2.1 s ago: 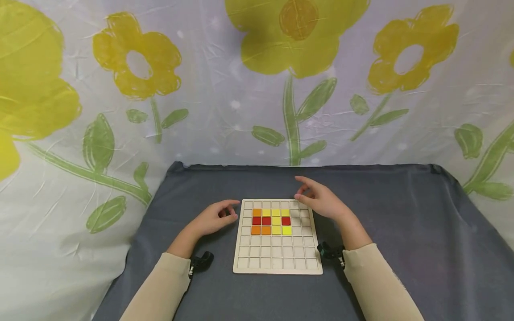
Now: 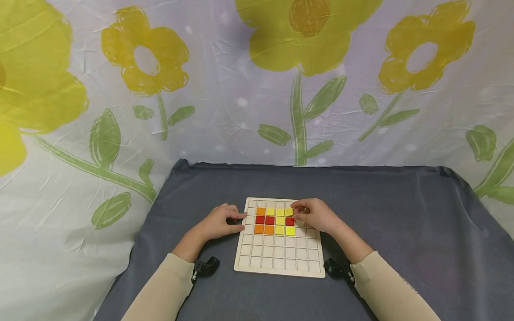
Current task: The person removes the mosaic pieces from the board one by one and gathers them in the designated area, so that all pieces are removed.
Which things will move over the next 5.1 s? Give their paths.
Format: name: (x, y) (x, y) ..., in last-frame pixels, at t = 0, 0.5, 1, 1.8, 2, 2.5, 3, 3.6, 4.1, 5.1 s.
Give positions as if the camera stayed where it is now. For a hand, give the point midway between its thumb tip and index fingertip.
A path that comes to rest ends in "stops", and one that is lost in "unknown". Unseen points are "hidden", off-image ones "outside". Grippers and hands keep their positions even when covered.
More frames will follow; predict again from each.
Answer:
yellow square tile: (289, 212) (290, 211) (293, 205) (324, 189) (328, 190) (335, 194) (332, 206) (327, 212) stops
right hand: (285, 211) (286, 210) (289, 204) (320, 189) (325, 190) (330, 193) (327, 204) (322, 211) (322, 210) (309, 194)

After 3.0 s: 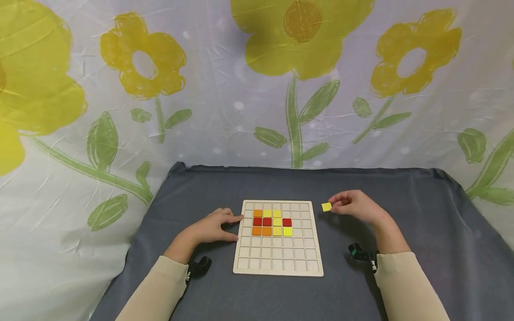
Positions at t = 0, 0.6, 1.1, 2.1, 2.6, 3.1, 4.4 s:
right hand: (323, 205) (318, 213) (318, 212) (304, 195) (289, 204) (283, 216) (282, 221)

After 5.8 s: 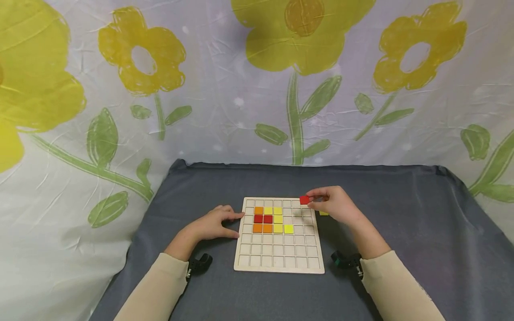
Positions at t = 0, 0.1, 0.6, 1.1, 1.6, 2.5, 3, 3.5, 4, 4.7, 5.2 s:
red square tile: (304, 200) (309, 197) (328, 190) (339, 197) (339, 209) stops
right hand: (300, 200) (305, 197) (323, 190) (333, 197) (333, 208) (333, 206) (324, 196) (305, 200) (284, 214) (284, 229) (286, 230)

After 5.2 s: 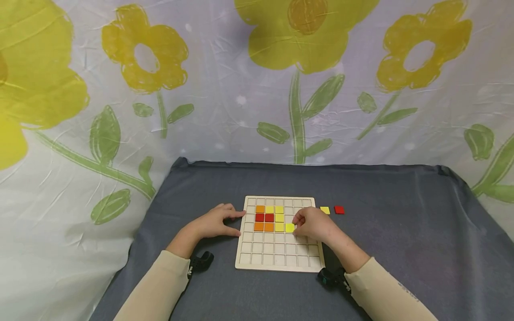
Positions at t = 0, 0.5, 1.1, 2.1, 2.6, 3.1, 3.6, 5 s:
yellow square tile: (290, 227) (290, 228) (289, 227) (290, 227) (289, 228) (290, 228) (290, 228) (320, 195)
right hand: (287, 229) (286, 229) (285, 228) (284, 230) (284, 229) (284, 228) (284, 228) (313, 196)

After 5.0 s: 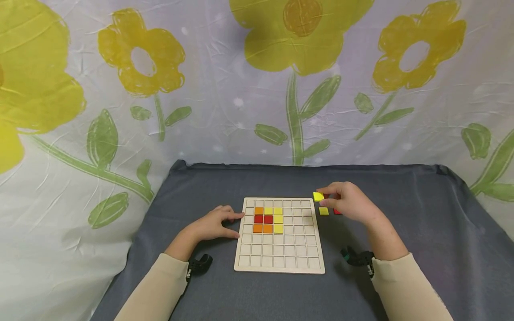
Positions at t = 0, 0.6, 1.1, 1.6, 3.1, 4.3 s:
yellow square tile: (318, 196) (341, 191) (351, 199) (354, 209) stops
right hand: (311, 197) (333, 192) (343, 199) (346, 209) (327, 189) (281, 209)

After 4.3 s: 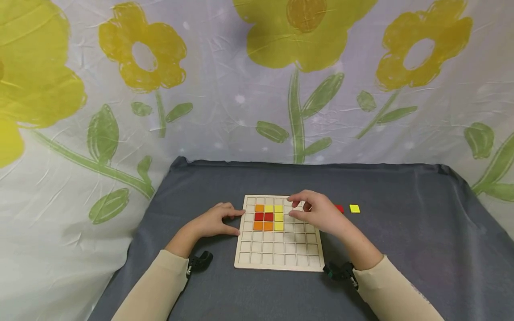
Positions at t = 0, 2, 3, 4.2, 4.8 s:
yellow square tile: (279, 226) (278, 226) (301, 197) (357, 188) (372, 199)
right hand: (282, 207) (274, 225) (298, 198) (353, 188) (366, 197)

